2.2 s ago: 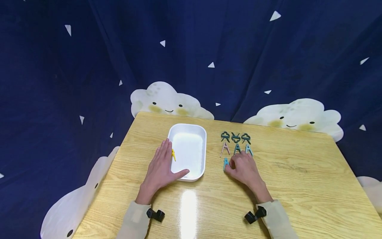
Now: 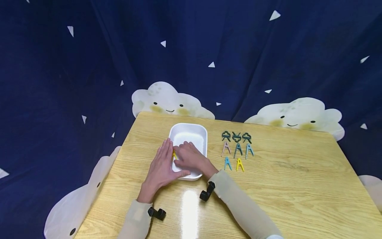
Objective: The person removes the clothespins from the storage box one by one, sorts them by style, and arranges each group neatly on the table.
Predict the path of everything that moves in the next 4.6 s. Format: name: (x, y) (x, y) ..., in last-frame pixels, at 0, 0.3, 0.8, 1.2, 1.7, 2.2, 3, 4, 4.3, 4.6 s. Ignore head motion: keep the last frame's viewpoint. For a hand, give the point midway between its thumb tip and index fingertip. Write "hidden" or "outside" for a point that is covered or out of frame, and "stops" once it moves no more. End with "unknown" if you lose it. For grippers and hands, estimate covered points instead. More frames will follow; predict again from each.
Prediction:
yellow clothespin: (175, 155) (176, 156) (175, 155) (176, 156) (176, 156) (176, 157) (180, 153) (206, 150) (213, 152) (222, 155)
right hand: (175, 155) (176, 155) (175, 157) (177, 158) (177, 158) (177, 159) (180, 155) (205, 151) (213, 153) (221, 156)

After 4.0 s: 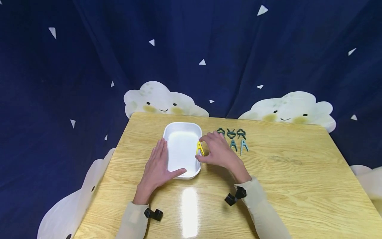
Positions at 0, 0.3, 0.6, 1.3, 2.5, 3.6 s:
yellow clothespin: (200, 148) (208, 150) (217, 153) (237, 158) (247, 160) hidden
right hand: (200, 149) (208, 151) (216, 153) (236, 159) (245, 161) (228, 169)

